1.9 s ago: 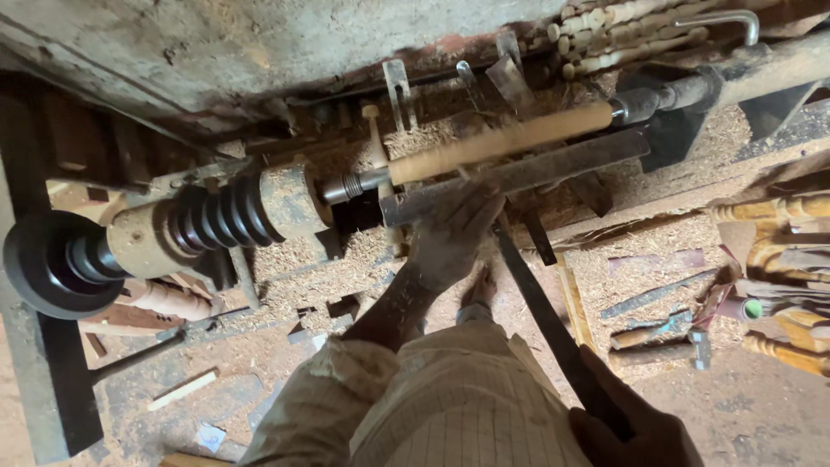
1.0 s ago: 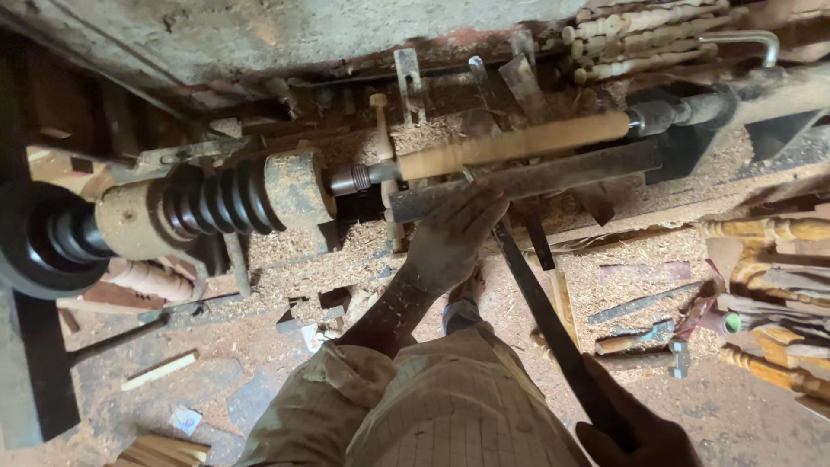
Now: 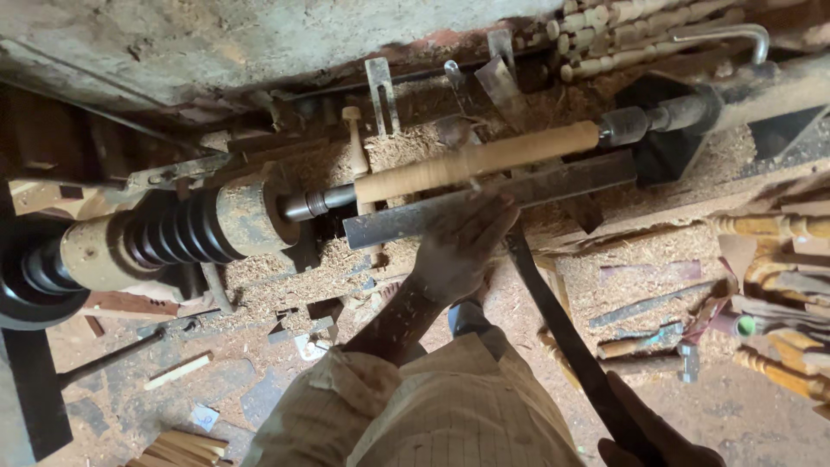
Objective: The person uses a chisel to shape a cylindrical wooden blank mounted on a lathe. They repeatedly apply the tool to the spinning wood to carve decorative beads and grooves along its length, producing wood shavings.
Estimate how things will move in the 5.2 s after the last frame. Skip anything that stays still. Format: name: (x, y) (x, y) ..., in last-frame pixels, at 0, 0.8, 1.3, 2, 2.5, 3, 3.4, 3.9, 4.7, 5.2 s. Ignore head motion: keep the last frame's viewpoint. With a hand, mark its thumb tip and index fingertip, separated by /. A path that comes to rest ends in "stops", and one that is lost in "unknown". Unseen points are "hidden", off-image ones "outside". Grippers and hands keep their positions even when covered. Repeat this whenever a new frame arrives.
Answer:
long dark metal chisel: (555, 318) (568, 320) (588, 326) (575, 307) (573, 311) (578, 322) (583, 305) (565, 301) (561, 277) (569, 302)
left hand: (496, 228)/(514, 211) (558, 208)/(580, 193) (533, 224)/(562, 207) (486, 212)/(502, 203) (487, 214)/(508, 200) (519, 211)/(551, 194) (557, 202)/(579, 183) (583, 186)/(599, 166) (598, 177)/(617, 156) (576, 198)/(589, 185)
right hand: (603, 434)/(621, 379) (549, 422)/(597, 381) (598, 442)/(633, 386) (638, 409)/(632, 341) (627, 415)/(628, 350) (598, 426)/(627, 373) (575, 408)/(614, 366) (532, 383)/(583, 351) (516, 380)/(573, 334) (536, 401)/(586, 345)

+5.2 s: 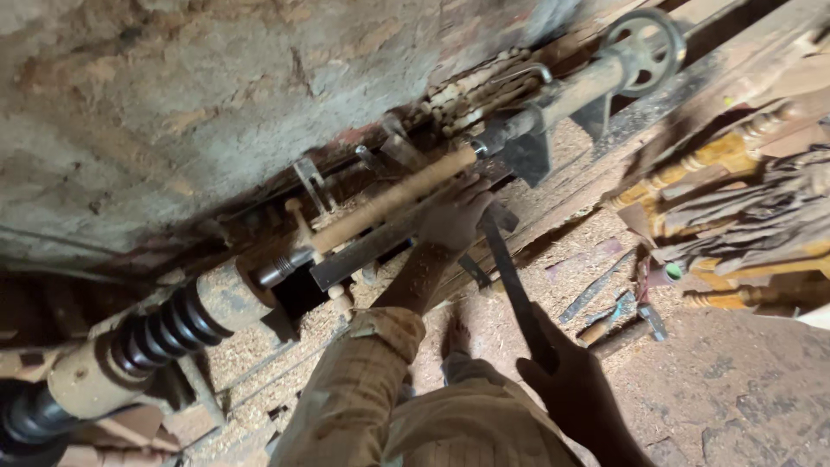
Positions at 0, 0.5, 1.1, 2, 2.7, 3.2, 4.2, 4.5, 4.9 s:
long dark metal chisel: (511, 279) (531, 273) (534, 265) (523, 268) (488, 301) (478, 297) (467, 313) (464, 308) (458, 289)
left hand: (484, 206)/(490, 194) (468, 218)/(478, 201) (447, 222)/(454, 208) (454, 222)/(460, 200) (420, 239)/(421, 227) (398, 249)/(402, 234) (395, 252)/(399, 237) (384, 255)/(386, 241) (379, 256)/(373, 244)
right hand: (518, 362)/(536, 304) (583, 351)/(575, 291) (610, 326)/(579, 272) (569, 330)/(554, 277) (546, 380)/(540, 321) (555, 372)/(540, 314) (539, 392)/(520, 330) (540, 379)/(517, 320) (550, 345)/(529, 300)

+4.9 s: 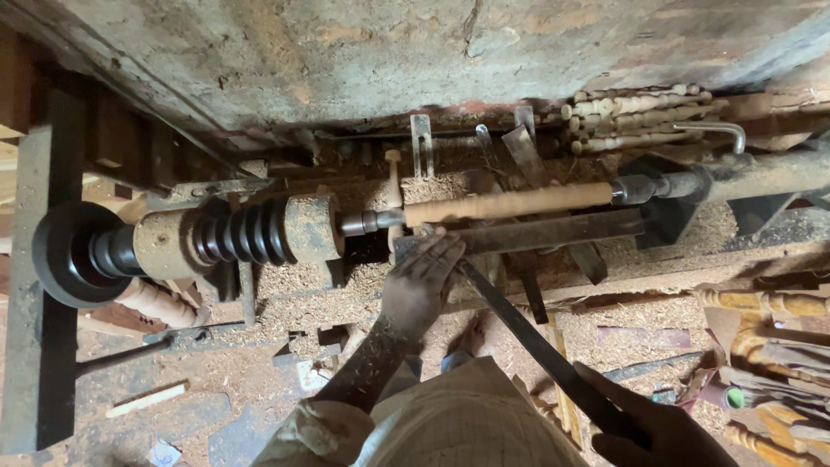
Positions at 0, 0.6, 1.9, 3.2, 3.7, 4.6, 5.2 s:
long dark metal chisel: (525, 332) (593, 340) (544, 366) (563, 307) (614, 306) (649, 334) (609, 334)
left hand: (461, 259)/(462, 245) (519, 262)/(524, 246) (492, 262)/(505, 256) (455, 249)/(464, 232) (516, 240)/(528, 225) (575, 258)/(594, 239) (522, 255)/(537, 238)
right hand: (594, 439)/(590, 377) (658, 454)/(655, 387) outside/(587, 413) (633, 376)/(610, 321) (680, 374)/(658, 322) (699, 436)/(691, 369) (673, 432)/(661, 367)

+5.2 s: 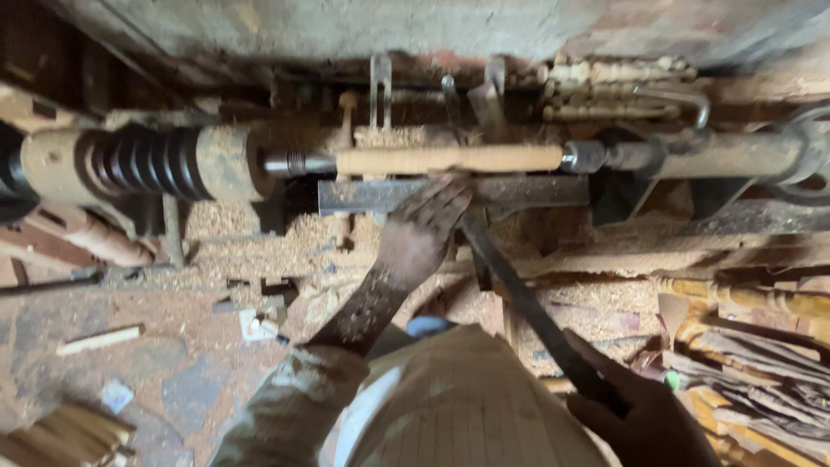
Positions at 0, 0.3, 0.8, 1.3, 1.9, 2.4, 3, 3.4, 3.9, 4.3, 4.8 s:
long dark metal chisel: (525, 301) (518, 305) (486, 319) (446, 325) (443, 328) (436, 329) (432, 328) (427, 330) (435, 324) (459, 313) (516, 315)
left hand: (449, 212)/(465, 195) (459, 225)/(468, 204) (463, 225)/(479, 207) (412, 235)/(431, 205) (407, 237)/(430, 209) (410, 239)/(428, 213) (411, 234)/(428, 210) (406, 234)/(425, 211) (413, 225)/(426, 212) (414, 220)/(421, 205) (456, 213)/(473, 202)
right hand: (571, 403)/(575, 339) (563, 399)/(567, 341) (489, 424)/(521, 371) (438, 406)/(468, 351) (441, 422)/(475, 367) (430, 433)/(473, 378) (423, 426)/(463, 375) (423, 445)/(462, 394) (431, 439)/(474, 384) (484, 422)/(500, 359) (548, 417)/(563, 370)

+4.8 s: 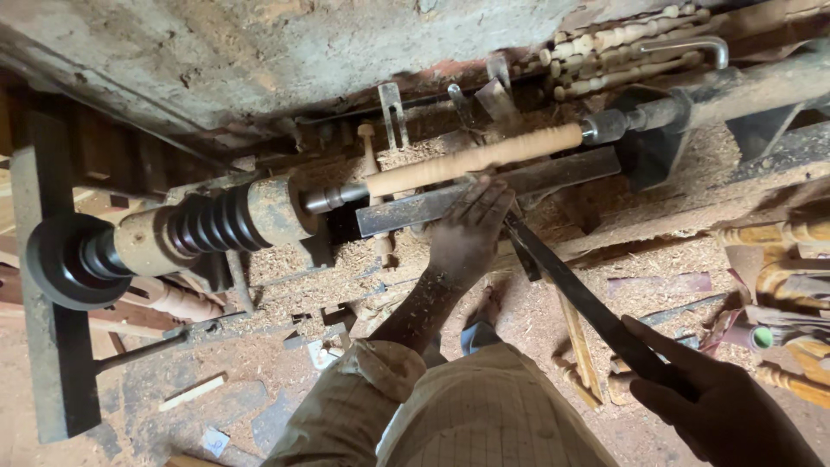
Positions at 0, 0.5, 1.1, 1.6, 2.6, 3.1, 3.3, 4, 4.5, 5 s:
long dark metal chisel: (577, 293) (604, 294) (569, 308) (571, 290) (609, 300) (552, 302) (539, 319) (576, 265) (677, 250) (667, 276)
left hand: (494, 208)/(509, 193) (541, 203)/(564, 183) (527, 214)/(544, 196) (503, 214)/(507, 193) (562, 197)/(594, 175) (510, 211)/(525, 199) (478, 216)/(487, 205) (464, 204)/(465, 191) (574, 184)/(575, 169) (603, 182)/(616, 164)
right hand: (635, 389)/(640, 340) (643, 397)/(656, 342) (578, 416)/(610, 353) (632, 388)/(625, 330) (608, 406)/(642, 344) (577, 419)/(599, 356) (571, 419)/(577, 348) (649, 321)/(628, 285) (745, 327)/(712, 279) (723, 387)/(720, 336)

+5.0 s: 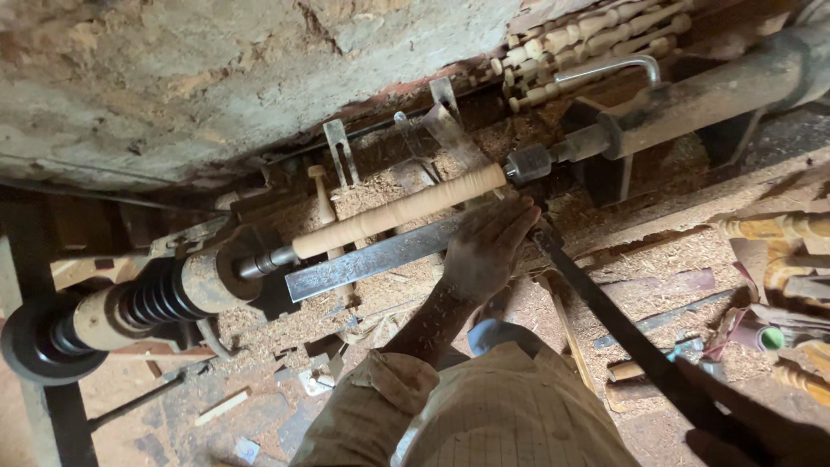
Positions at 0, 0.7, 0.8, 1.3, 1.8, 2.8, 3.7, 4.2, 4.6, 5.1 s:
long dark metal chisel: (612, 317) (529, 389) (493, 398) (378, 414) (357, 405) (305, 426) (298, 424) (301, 422) (291, 420) (282, 419)
left hand: (528, 228)/(537, 210) (478, 284)/(496, 261) (435, 315)/(448, 294) (342, 313)/(348, 303) (309, 450)/(306, 422) (308, 325)/(323, 318) (301, 315)/(317, 303) (307, 313)/(321, 298) (293, 317)/(301, 305) (297, 311)/(307, 298)
right hand: (687, 428)/(689, 367) outside/(584, 452) outside/(556, 445) outside/(429, 453) outside/(388, 466) outside outside outside outside outside

